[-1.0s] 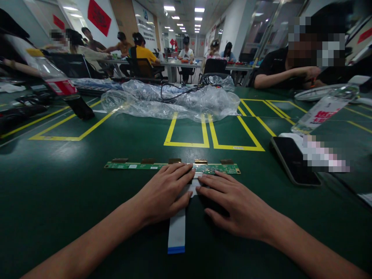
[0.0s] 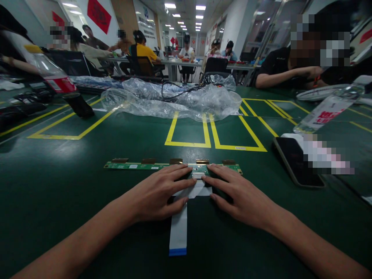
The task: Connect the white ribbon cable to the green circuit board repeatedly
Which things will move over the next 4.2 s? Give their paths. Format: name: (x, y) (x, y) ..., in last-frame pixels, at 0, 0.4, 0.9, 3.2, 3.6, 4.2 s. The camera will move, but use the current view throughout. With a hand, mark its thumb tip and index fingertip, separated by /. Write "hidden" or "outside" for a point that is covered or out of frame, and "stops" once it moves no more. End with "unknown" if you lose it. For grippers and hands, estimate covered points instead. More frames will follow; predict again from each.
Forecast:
long green circuit board: (167, 165) (168, 165) (167, 165) hidden (38, 156) (38, 156)
white ribbon cable with blue tip: (180, 215) (181, 216) (179, 215) hidden hidden (180, 224)
right hand: (214, 197)/(202, 177) (216, 198)/(203, 181) (217, 196)/(204, 179) (219, 196)/(206, 182) (217, 198)/(204, 184) (214, 206)/(202, 187)

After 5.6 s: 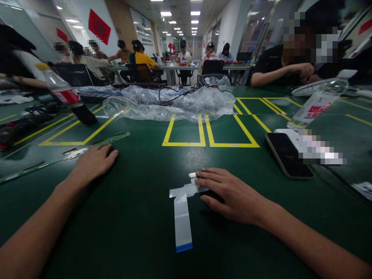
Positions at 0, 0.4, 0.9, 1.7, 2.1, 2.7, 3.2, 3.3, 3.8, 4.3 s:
long green circuit board: hidden (145, 152) (158, 159) (156, 162) (156, 163) (157, 161) (155, 161) stops
right hand: (204, 201)/(192, 182) (203, 201)/(192, 182) (203, 201)/(192, 181) (203, 200)/(192, 181) (201, 204)/(190, 180) (203, 197)/(193, 178) (206, 189)/(195, 175) (206, 188)/(195, 175) (204, 190)/(195, 175) (207, 185)/(194, 174)

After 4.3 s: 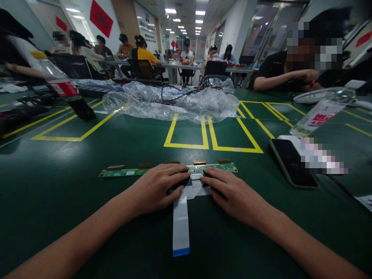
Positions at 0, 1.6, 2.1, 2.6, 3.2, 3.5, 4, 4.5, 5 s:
long green circuit board: (162, 170) hidden hidden (39, 152) (39, 152) (39, 152) (39, 152) (53, 150) (118, 150)
white ribbon cable with blue tip: (181, 214) hidden hidden hidden (165, 187) (184, 213) (179, 201) stops
right hand: (212, 191)/(199, 179) (214, 195)/(198, 186) (213, 195)/(199, 187) (214, 196)/(199, 187) (213, 194)/(199, 186) (213, 195)/(198, 178) (209, 201)/(196, 179) stops

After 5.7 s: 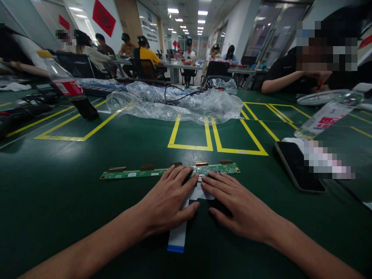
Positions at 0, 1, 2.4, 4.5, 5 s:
long green circuit board: (163, 171) (166, 172) (169, 173) (36, 153) (36, 153)
white ribbon cable with blue tip: (181, 213) (187, 219) (186, 216) hidden (148, 201)
left hand: (198, 204)/(200, 176) (189, 202)/(200, 182) (190, 192)/(200, 179) unknown
right hand: (213, 211)/(200, 185) (214, 204)/(202, 184) (218, 199)/(206, 182) stops

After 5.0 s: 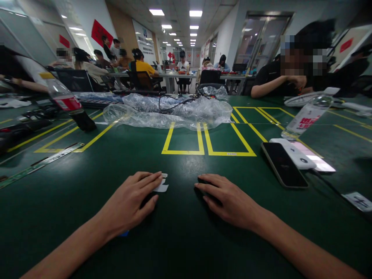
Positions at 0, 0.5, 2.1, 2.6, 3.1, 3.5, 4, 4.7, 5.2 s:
long green circuit board: (40, 164) (40, 164) hidden (155, 170) (162, 170) (160, 170) (158, 171) (160, 171) (161, 171)
white ribbon cable with blue tip: (141, 205) (172, 223) (173, 224) (171, 222) (172, 227) (170, 228) (171, 228) (172, 225) (171, 224)
left hand: (155, 195)/(163, 177) (184, 213)/(195, 194) unknown
right hand: (208, 199)/(194, 186) (206, 201)/(191, 189) (208, 205)/(195, 191) (204, 206)/(193, 189) (201, 206)/(190, 184) (202, 202)/(193, 182) (202, 202)/(192, 183) (201, 205)/(192, 183) (201, 206)/(191, 183)

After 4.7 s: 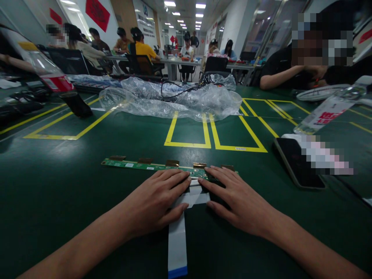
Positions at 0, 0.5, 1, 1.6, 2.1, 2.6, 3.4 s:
white ribbon cable with blue tip: (177, 226) (177, 225) (167, 214) (169, 222) stops
left hand: (186, 204)/(195, 181) (181, 202)/(193, 184) (183, 201)/(191, 181) (182, 201)/(192, 182) (179, 200)/(191, 184) (180, 202)/(192, 184) (185, 196)/(193, 177)

